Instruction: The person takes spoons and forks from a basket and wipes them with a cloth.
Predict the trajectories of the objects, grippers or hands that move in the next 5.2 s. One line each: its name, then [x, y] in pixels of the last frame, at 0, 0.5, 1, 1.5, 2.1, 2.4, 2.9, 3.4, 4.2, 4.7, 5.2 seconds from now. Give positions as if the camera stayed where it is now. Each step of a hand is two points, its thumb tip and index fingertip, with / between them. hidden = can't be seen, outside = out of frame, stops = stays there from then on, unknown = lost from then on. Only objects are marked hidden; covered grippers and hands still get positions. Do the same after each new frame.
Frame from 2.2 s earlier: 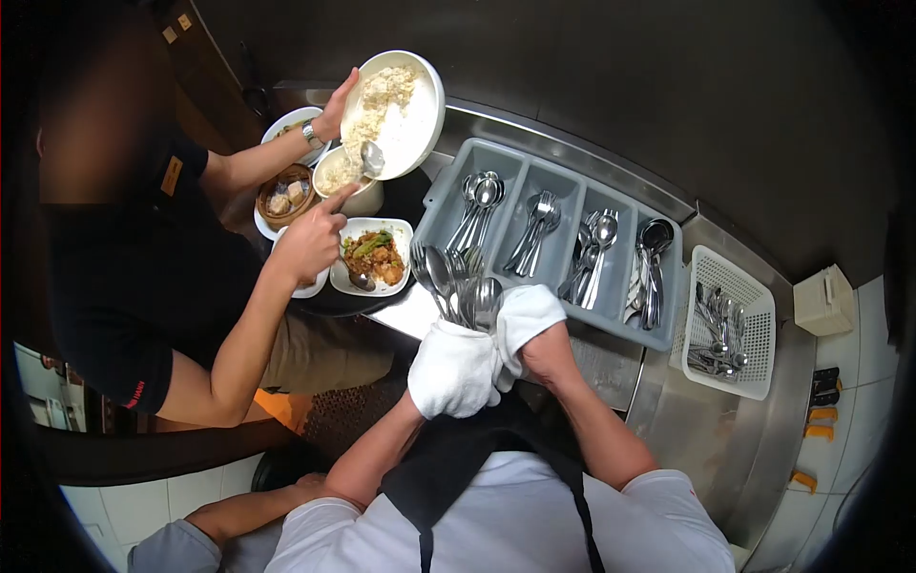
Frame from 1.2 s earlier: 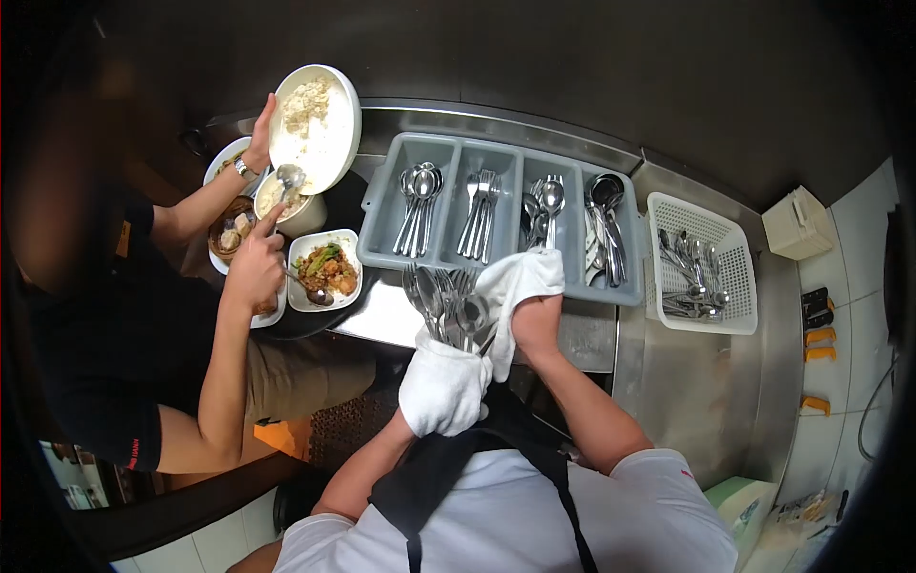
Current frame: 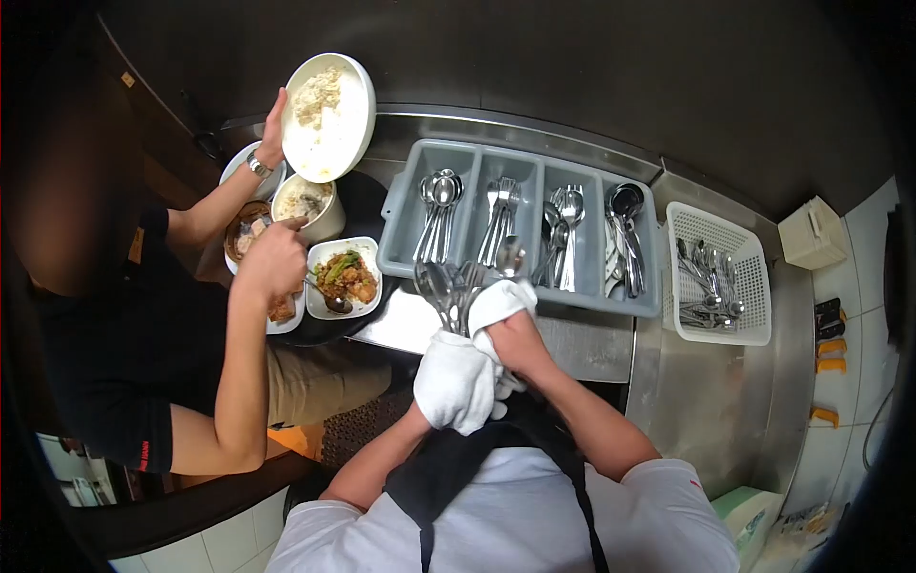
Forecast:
white cloth: [469, 361] [420, 365] [447, 358] [468, 357] [496, 343] [484, 350] [470, 347] [457, 360] [458, 353] [474, 364] [502, 347]
bunch of spoons and forks: [449, 295] [387, 294] [414, 303] [438, 301] [464, 278] [475, 288] [443, 283] [443, 288] [444, 298] [448, 312] [468, 297]
left hand: [483, 368]/[483, 357] [443, 359]/[438, 356] [465, 380]/[466, 377] [476, 370]/[472, 374] [507, 343]/[503, 355] [497, 353]/[495, 363] [479, 350]/[481, 357] [476, 368]/[474, 372] [477, 359]/[473, 357] [486, 357]/[489, 371] [504, 358]/[504, 357]
right hand: [489, 306]/[481, 299] [423, 309]/[416, 298] [464, 295]/[460, 272] [497, 290]/[488, 282] [548, 253]/[530, 261] [511, 299]/[511, 285] [499, 281]/[486, 280] [478, 296]/[473, 279] [478, 293]/[482, 268] [509, 292]/[510, 274] [559, 244]/[550, 235]

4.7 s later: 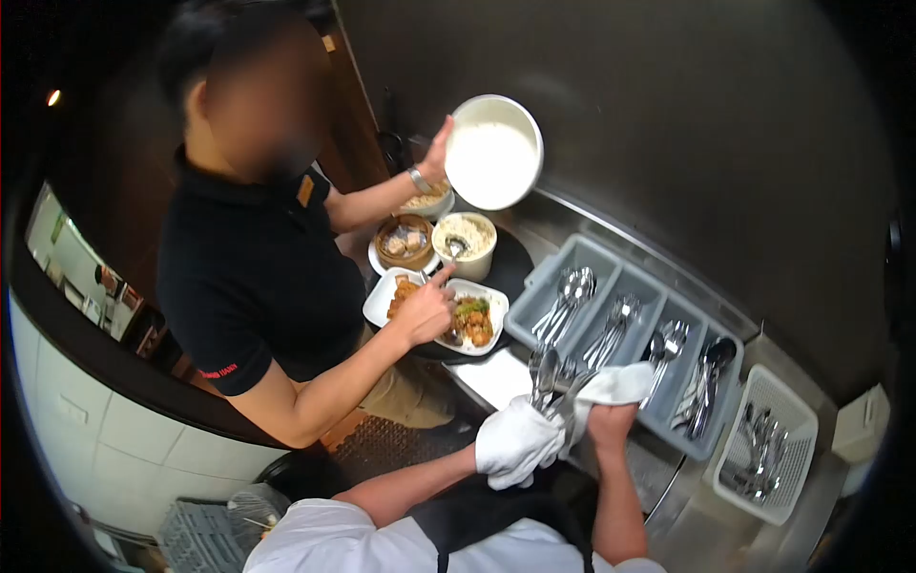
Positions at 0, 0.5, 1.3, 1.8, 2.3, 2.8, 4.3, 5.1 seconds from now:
white cloth: [547, 430] [576, 427] [564, 431] [552, 427] [536, 411] [598, 406] [563, 433] [563, 423]
bunch of spoons and forks: [551, 380] [573, 374] [582, 371] [579, 369] [549, 348] [577, 380] [580, 389] [575, 378]
left hand: [561, 427]/[557, 439] [576, 432]/[576, 432] [566, 429]/[571, 426] [573, 428]/[568, 435] [543, 383]/[556, 396] [564, 417]/[558, 426] [556, 443]/[559, 434] [554, 428]/[566, 427]
right hand: [601, 387]/[608, 372] [654, 365]/[651, 355] [620, 397]/[612, 392] [613, 393]/[605, 386] [584, 374]/[578, 369] [694, 372]/[682, 355] [614, 397]/[615, 394] [628, 379]/[626, 374]

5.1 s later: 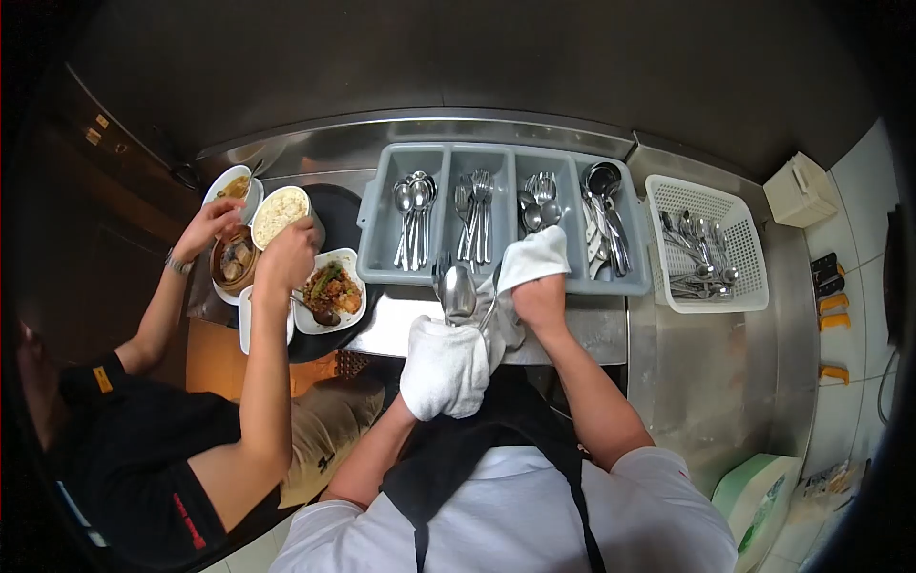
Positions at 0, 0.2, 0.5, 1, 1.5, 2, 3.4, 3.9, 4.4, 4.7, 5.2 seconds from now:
white cloth: [472, 344] [473, 337] [479, 338] [432, 362] [432, 343] [472, 344] [473, 327] [489, 300] [495, 299] [497, 299] [505, 296]
bunch of spoons and forks: [457, 291] [465, 282] [463, 282] [406, 306] [403, 304] [463, 287] hidden hidden hidden hidden hidden
bunch of spoons, forks and ladles: [694, 244] [694, 244] [694, 244] [694, 244] [694, 244] [694, 244] [694, 244] [694, 244] [694, 244] [688, 234] [670, 237]
metal spoon: hidden hidden [520, 247] [415, 254] [398, 216] [398, 216] hidden hidden hidden hidden hidden
left hand: [469, 352]/[479, 344] [478, 350]/[483, 335] [494, 354]/[492, 335] [434, 364]/[422, 347] [434, 358]/[439, 351] [473, 341]/[468, 331] [437, 270]/[449, 284] [435, 235]/[444, 223] [423, 218]/[450, 219] [438, 224]/[448, 220] [468, 243]/[461, 221]
right hand: [511, 262]/[507, 258] [505, 270]/[497, 261] [501, 286]/[499, 272] [428, 285]/[417, 284] [448, 286]/[438, 280] [508, 267]/[492, 277] [534, 355]/[523, 340] [703, 282]/[703, 282] [719, 251]/[725, 258] [696, 235]/[717, 245] [674, 251]/[685, 238]

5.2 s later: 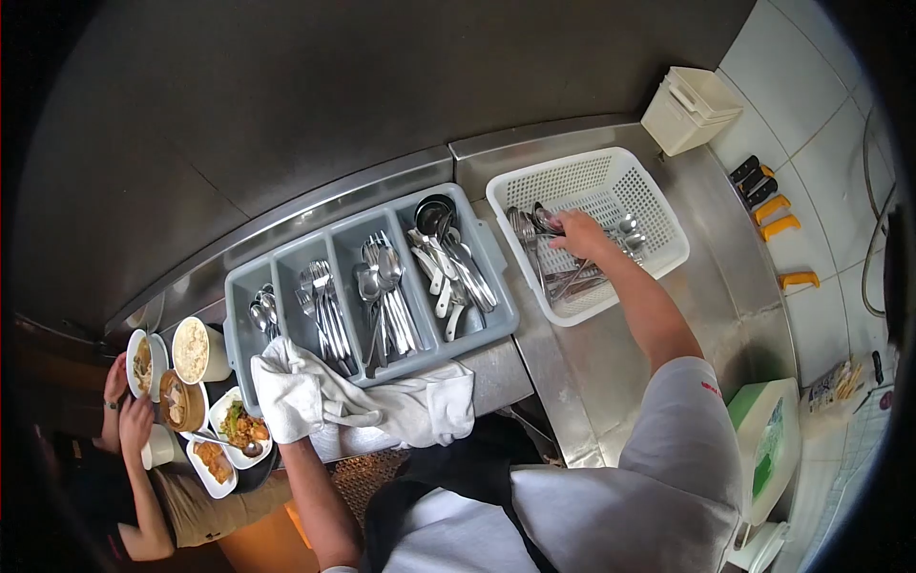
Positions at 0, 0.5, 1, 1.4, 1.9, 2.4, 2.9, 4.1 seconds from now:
white cloth: [358, 401] [360, 405] [360, 408] [355, 418] [358, 412] [329, 419] [342, 409] [398, 470]
bunch of spoons, forks and ladles: [544, 232] [538, 236] [534, 231] [537, 224] [599, 195] [607, 193] [614, 211] [447, 419]
left hand: [302, 369]/[288, 349] [305, 371]/[292, 361] [303, 375]/[291, 371] [293, 379]/[292, 370] [303, 380]/[292, 370] [304, 385]/[292, 377] [306, 375]/[302, 373] [428, 465]/[442, 447]
right hand: [552, 246]/[562, 224] [531, 272]/[559, 230] [546, 251]/[551, 236] [546, 243]/[549, 220] [575, 192]/[579, 189] [585, 186]/[592, 192] [614, 196]/[612, 198] [396, 454]/[420, 442]

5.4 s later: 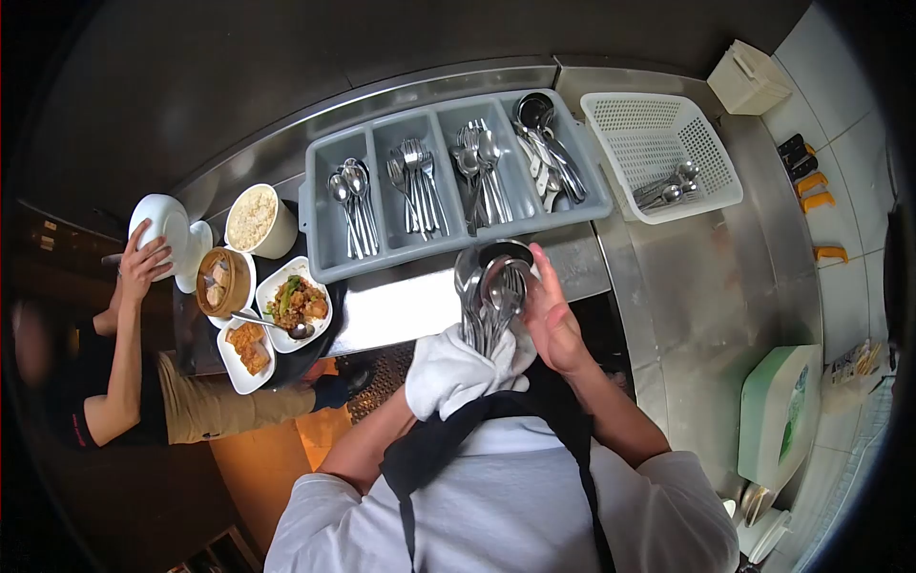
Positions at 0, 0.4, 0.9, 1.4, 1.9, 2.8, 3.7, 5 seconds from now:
white cloth: [458, 372] [454, 365] [525, 269] [490, 320] [464, 342] [408, 332] [381, 327] [446, 295]
bunch of spoons, forks and ladles: [491, 291] [376, 231] [99, 226] [430, 266] [438, 283] [365, 274] [328, 287] [401, 234]
left hand: [490, 368]/[485, 356] [351, 318]/[346, 304] [252, 315]/[252, 316] [478, 342]/[470, 350] [470, 360]/[463, 351] [421, 347]/[419, 331] [387, 344]/[399, 334] [439, 306]/[444, 302]
right hand: [542, 318]/[513, 259] [556, 354]/[533, 307] [676, 231]/[629, 219] [497, 296]/[483, 258] [464, 271]/[466, 265] [421, 260]/[428, 236] [369, 245]/[369, 238] [474, 203]/[457, 212]

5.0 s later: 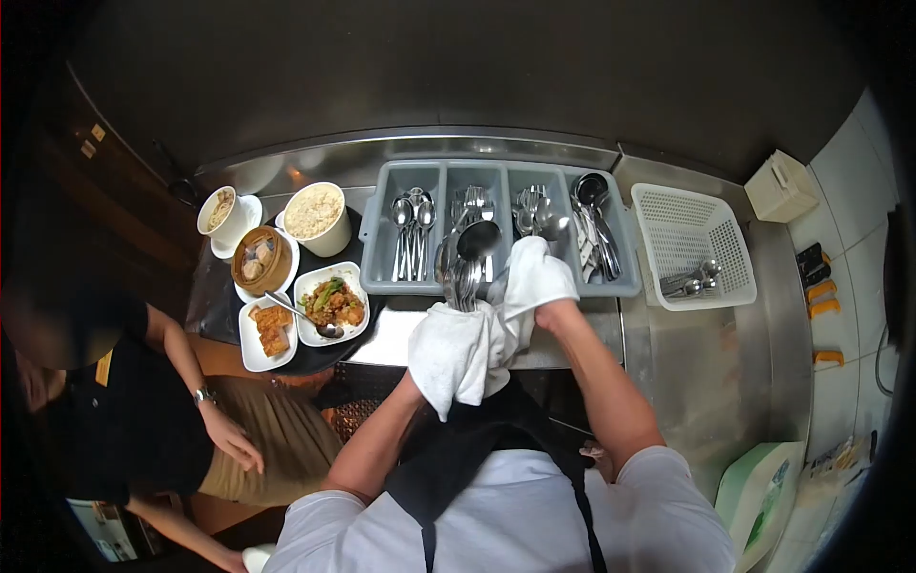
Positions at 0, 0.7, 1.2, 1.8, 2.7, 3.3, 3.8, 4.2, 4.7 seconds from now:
white cloth: [487, 332] [525, 319] [531, 334] [547, 326] [499, 336] [489, 343] [478, 344] [428, 346] [411, 341]
bunch of spoons, forks and ladles: [465, 268] [476, 305] [528, 262] [546, 276] [487, 274] [481, 282] [458, 288] [388, 293] [374, 303]
metal ladle: hidden [558, 251] [576, 230] [604, 228] stops
left hand: [483, 339]/[486, 337] [488, 348]/[482, 329] [540, 340]/[538, 334] [556, 340]/[560, 335] [513, 333]/[505, 337] [503, 359]/[502, 354] [491, 379]/[492, 355] [440, 346]/[441, 338] [432, 358]/[435, 353]
right hand: [528, 259]/[511, 263] [612, 235]/[620, 220] [572, 275]/[570, 269] [564, 285]/[565, 254] [528, 261]/[511, 275] [503, 286]/[494, 277] [519, 269]/[512, 256] [433, 289]/[428, 281] [435, 244]/[432, 232]

